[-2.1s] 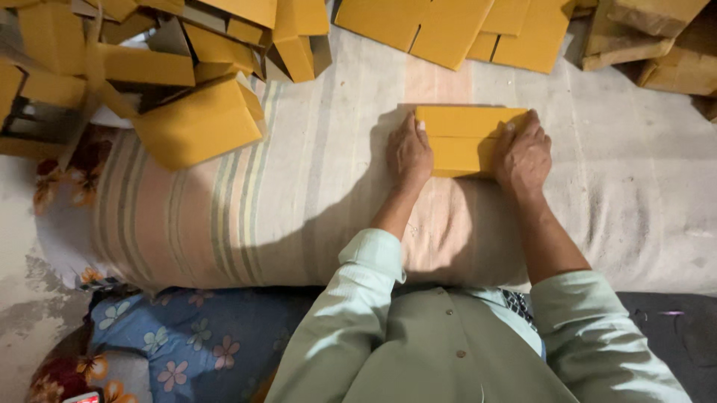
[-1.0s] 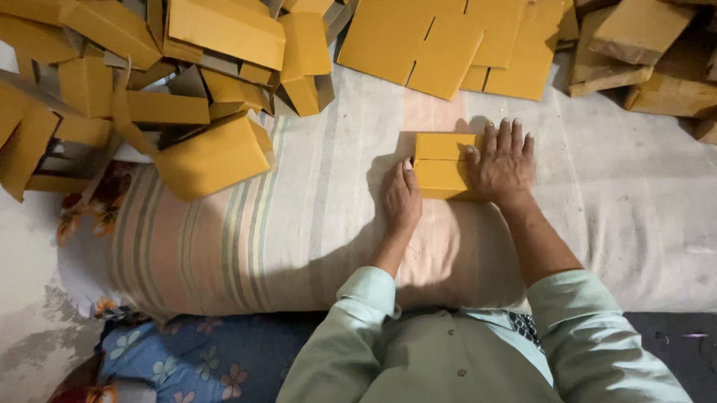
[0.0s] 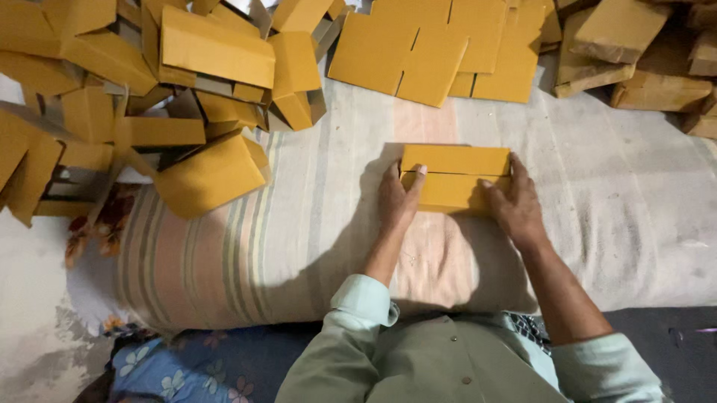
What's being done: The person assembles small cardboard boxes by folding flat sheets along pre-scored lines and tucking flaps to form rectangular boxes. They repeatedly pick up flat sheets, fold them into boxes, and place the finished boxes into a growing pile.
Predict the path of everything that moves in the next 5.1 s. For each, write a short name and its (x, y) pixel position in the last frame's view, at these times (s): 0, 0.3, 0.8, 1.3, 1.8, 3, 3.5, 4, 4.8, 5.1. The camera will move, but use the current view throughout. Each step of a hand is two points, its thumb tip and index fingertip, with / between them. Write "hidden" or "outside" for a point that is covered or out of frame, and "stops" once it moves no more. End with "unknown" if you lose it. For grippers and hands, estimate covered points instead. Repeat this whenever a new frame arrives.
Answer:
small yellow cardboard box: (456, 178) (453, 197) hidden hidden hidden hidden (263, 360) stops
yellow cardboard box blank: (398, 59) (398, 59) (398, 59) (398, 59) (388, 55) (458, 179) (440, 159) (438, 161) (452, 162) (451, 159)
left hand: (423, 172)/(400, 160) (406, 176)/(394, 167) (490, 94)/(470, 65) (413, 187)/(403, 165) (420, 189)/(405, 166) (367, 166)/(364, 155) (393, 159)/(358, 143) (431, 170)/(401, 157) (419, 165)/(393, 131) (423, 157)/(393, 106)
right hand: (490, 189)/(517, 161) (488, 193)/(507, 166) (311, 369)/(288, 333) (433, 180)/(433, 169) (423, 83)/(454, 72) (542, 186)/(527, 162) (520, 142)/(519, 129) (465, 188)/(482, 152) (483, 170)/(486, 164) (491, 170)/(532, 130)

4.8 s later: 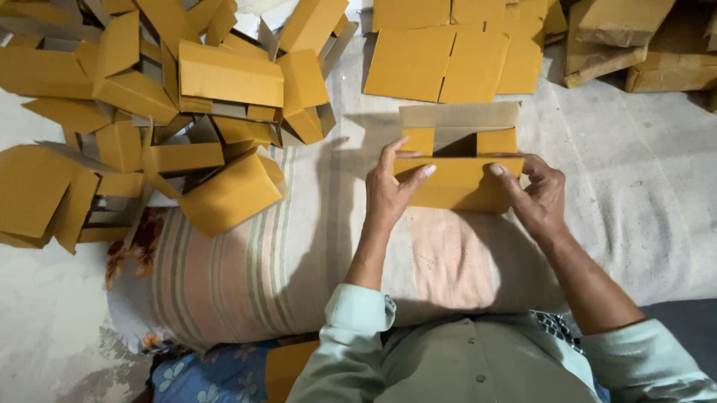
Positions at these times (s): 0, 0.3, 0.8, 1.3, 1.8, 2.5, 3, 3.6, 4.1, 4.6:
left hand: (430, 168)/(402, 137) (434, 159)/(400, 112) (430, 162)/(421, 137) (430, 169)/(407, 144) (424, 137)/(416, 121) (414, 153)/(406, 135) (476, 143)/(464, 126) (451, 136)/(445, 141) (440, 141)/(433, 137) (437, 139)/(429, 137)
right hand: (496, 167)/(499, 162) (504, 167)/(543, 123) (504, 162)/(527, 128) (423, 166)/(433, 126) (489, 149)/(515, 122) (428, 158)/(437, 126) (489, 146)/(502, 121) (498, 144)/(505, 126) (499, 150)/(509, 134) (473, 143)/(481, 141)

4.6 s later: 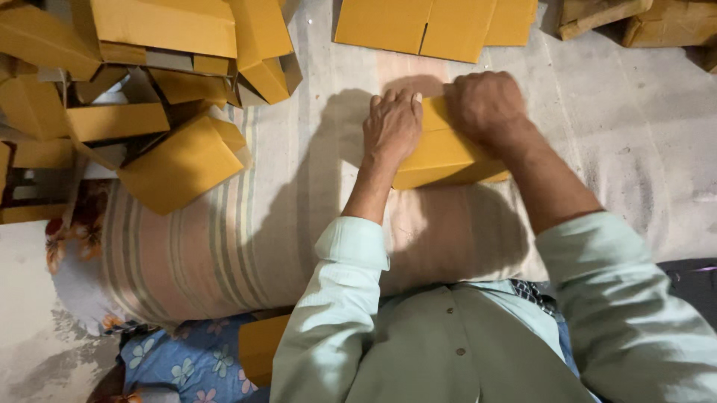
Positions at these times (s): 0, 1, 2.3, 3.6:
left hand: (417, 98)/(408, 95) (425, 180)/(417, 122) (426, 157)/(402, 128) (417, 90)/(414, 98)
right hand: (455, 103)/(464, 100) (441, 181)/(449, 102) (474, 171)/(480, 121) (436, 102)/(444, 102)

